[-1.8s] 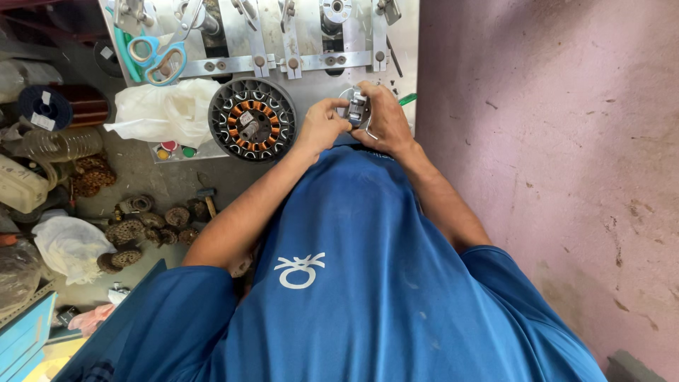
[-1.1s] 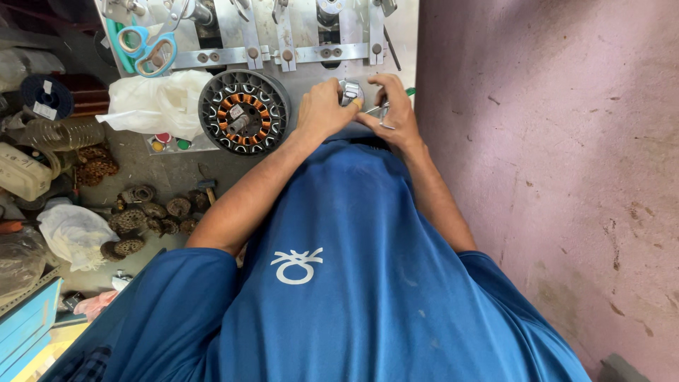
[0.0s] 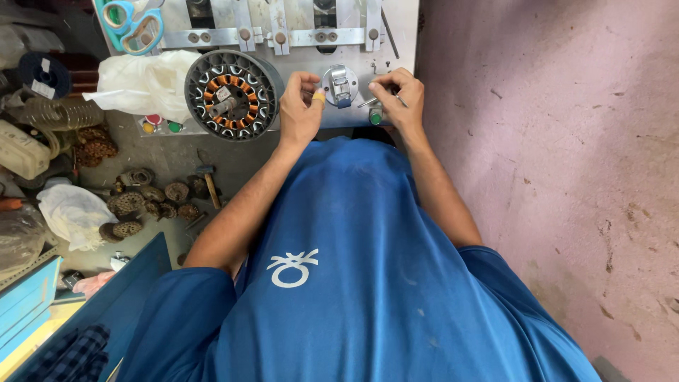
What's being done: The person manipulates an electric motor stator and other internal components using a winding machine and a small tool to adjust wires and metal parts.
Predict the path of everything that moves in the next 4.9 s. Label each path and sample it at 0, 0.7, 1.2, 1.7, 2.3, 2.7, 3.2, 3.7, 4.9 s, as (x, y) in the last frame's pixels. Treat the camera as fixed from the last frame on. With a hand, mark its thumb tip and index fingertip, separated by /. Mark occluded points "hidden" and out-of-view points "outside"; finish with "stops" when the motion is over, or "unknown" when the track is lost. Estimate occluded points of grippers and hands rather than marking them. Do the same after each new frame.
silver L-shaped hex key: (399, 100) (413, 86) (402, 82) (369, 127) (369, 104) (377, 95) (396, 92) (387, 72) (364, 73)
left hand: (321, 90)/(316, 80) (325, 103)/(318, 89) (332, 102)/(327, 87) (335, 107)/(334, 108) (327, 93)/(323, 92) (326, 94)/(316, 91) (333, 107)/(320, 71) (348, 95)/(337, 62) (351, 97)/(341, 59)
right hand: (372, 87)/(376, 83) (396, 74)/(402, 71) (394, 71)/(397, 69) (347, 111)/(350, 106) (351, 90)/(353, 84) (354, 86)/(363, 80) (382, 91)/(386, 87) (384, 76)/(383, 66) (360, 78)/(353, 66)

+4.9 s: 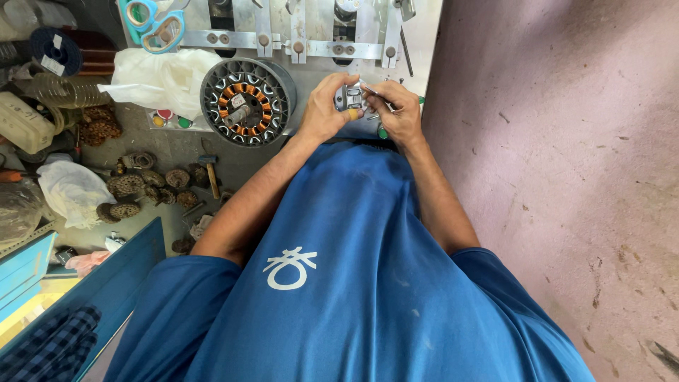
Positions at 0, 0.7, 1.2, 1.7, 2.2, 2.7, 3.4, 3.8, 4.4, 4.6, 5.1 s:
round silver metal winding fixture: (351, 98) (348, 99) (347, 99) (350, 99) (343, 88) (326, 87) (324, 103) (326, 94) (328, 92) (334, 91) (334, 93)
silver L-shaped hex key: (376, 94) (367, 98) (373, 102) (374, 108) (361, 94) (347, 95) (384, 85) (361, 90) (347, 90) (351, 88) (353, 91)
left hand: (361, 115)/(354, 77) (362, 115)/(353, 80) (360, 117)/(352, 81) (363, 116)/(354, 79) (353, 108)/(345, 72) (338, 108)/(331, 72) (325, 127)/(329, 86) (338, 85)/(314, 99) (340, 106)/(326, 75) (345, 108)/(330, 74) (345, 113)/(331, 78)
right hand: (371, 98)/(366, 86) (358, 102)/(372, 103) (360, 107)/(365, 100) (366, 109)/(367, 103) (352, 101)/(353, 88) (336, 98)/(338, 95) (394, 77)/(394, 71) (371, 83)/(371, 80) (343, 93)/(349, 88) (343, 93)/(355, 86) (344, 96)/(356, 90)

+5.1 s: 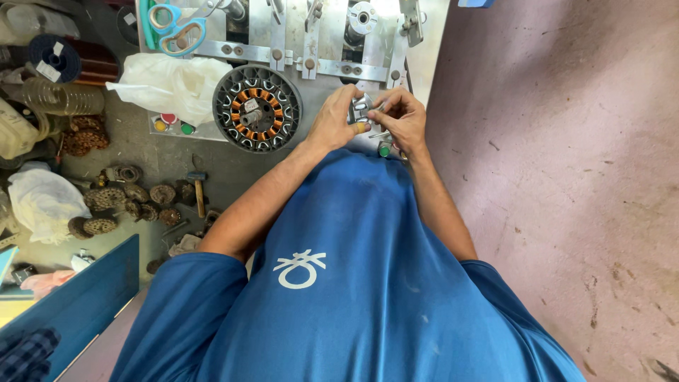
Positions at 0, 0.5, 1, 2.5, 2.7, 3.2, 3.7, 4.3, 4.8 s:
round silver metal winding fixture: (360, 109) (359, 109) (359, 108) (361, 118) (362, 113) (358, 122) (357, 123) (355, 114) (358, 113)
silver L-shaped hex key: (378, 108) (373, 116) (372, 109) (392, 110) (392, 120) (370, 114) (371, 115) (370, 124) (375, 113)
left hand: (368, 129)/(358, 95) (365, 130)/(358, 93) (366, 128)/(357, 92) (361, 134)/(365, 98) (369, 126)/(351, 103) (361, 135)/(369, 100) (358, 136)/(367, 103) (343, 96)/(337, 110) (359, 88)/(350, 91)
right hand: (368, 113)/(381, 108) (369, 113)/(383, 108) (373, 108)/(372, 101) (393, 120)/(392, 113) (393, 132)/(390, 126) (373, 121)/(373, 118) (371, 125)/(372, 123) (380, 135)/(374, 127) (375, 110)/(370, 116)

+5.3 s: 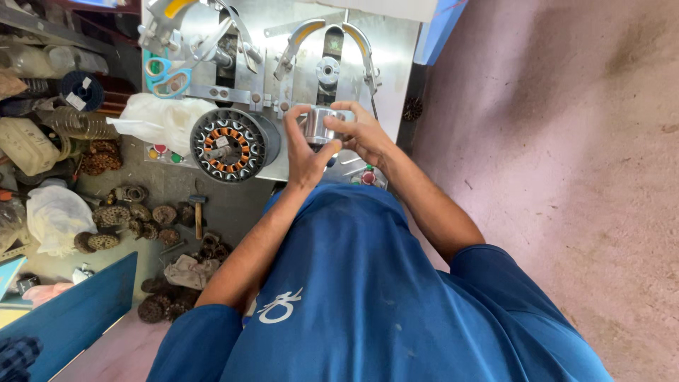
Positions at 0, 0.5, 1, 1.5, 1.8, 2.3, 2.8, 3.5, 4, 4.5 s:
round silver metal winding fixture: (323, 125) (339, 24) hidden hidden hidden hidden hidden hidden hidden hidden
left hand: (336, 144)/(308, 110) (302, 14)/outside (317, 2)/outside (319, 9)/outside (318, 7)/outside (315, 7)/outside (319, 17)/outside (364, 157)/(372, 142) (360, 153)/(363, 151) (338, 152)/(343, 135)
right hand: (331, 121)/(334, 108) (345, 1)/(348, 16) (352, 2)/outside (353, 9)/(356, 6) (354, 16)/(357, 14) (353, 26)/(357, 24) (358, 26)/(363, 21) (380, 139)/(381, 135) (381, 147)/(384, 143) (347, 151)/(350, 152)

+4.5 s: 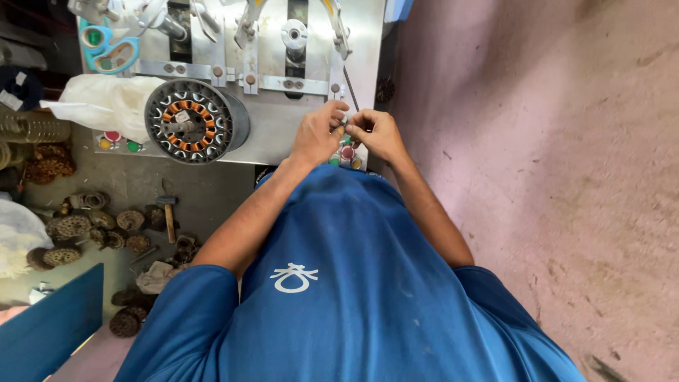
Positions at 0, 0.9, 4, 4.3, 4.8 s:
right hand: (348, 127)/(350, 128) outside outside outside outside

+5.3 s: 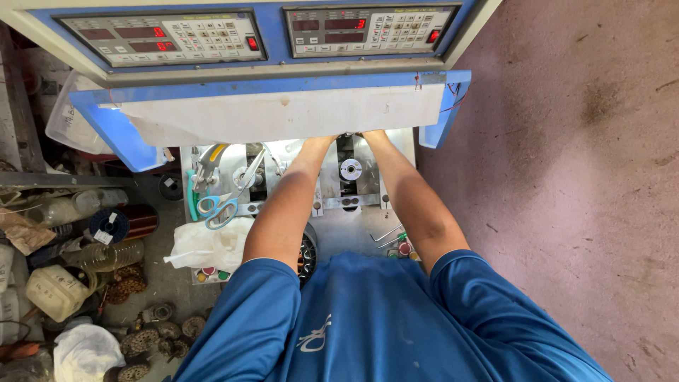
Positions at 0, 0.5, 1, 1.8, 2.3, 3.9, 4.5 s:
right hand: (351, 93)/(347, 91) (354, 92)/(349, 90) (358, 95)/(352, 95) (352, 101)/(350, 99) (357, 97)/(351, 97) (385, 204)/(383, 197) (369, 88)/(368, 82)

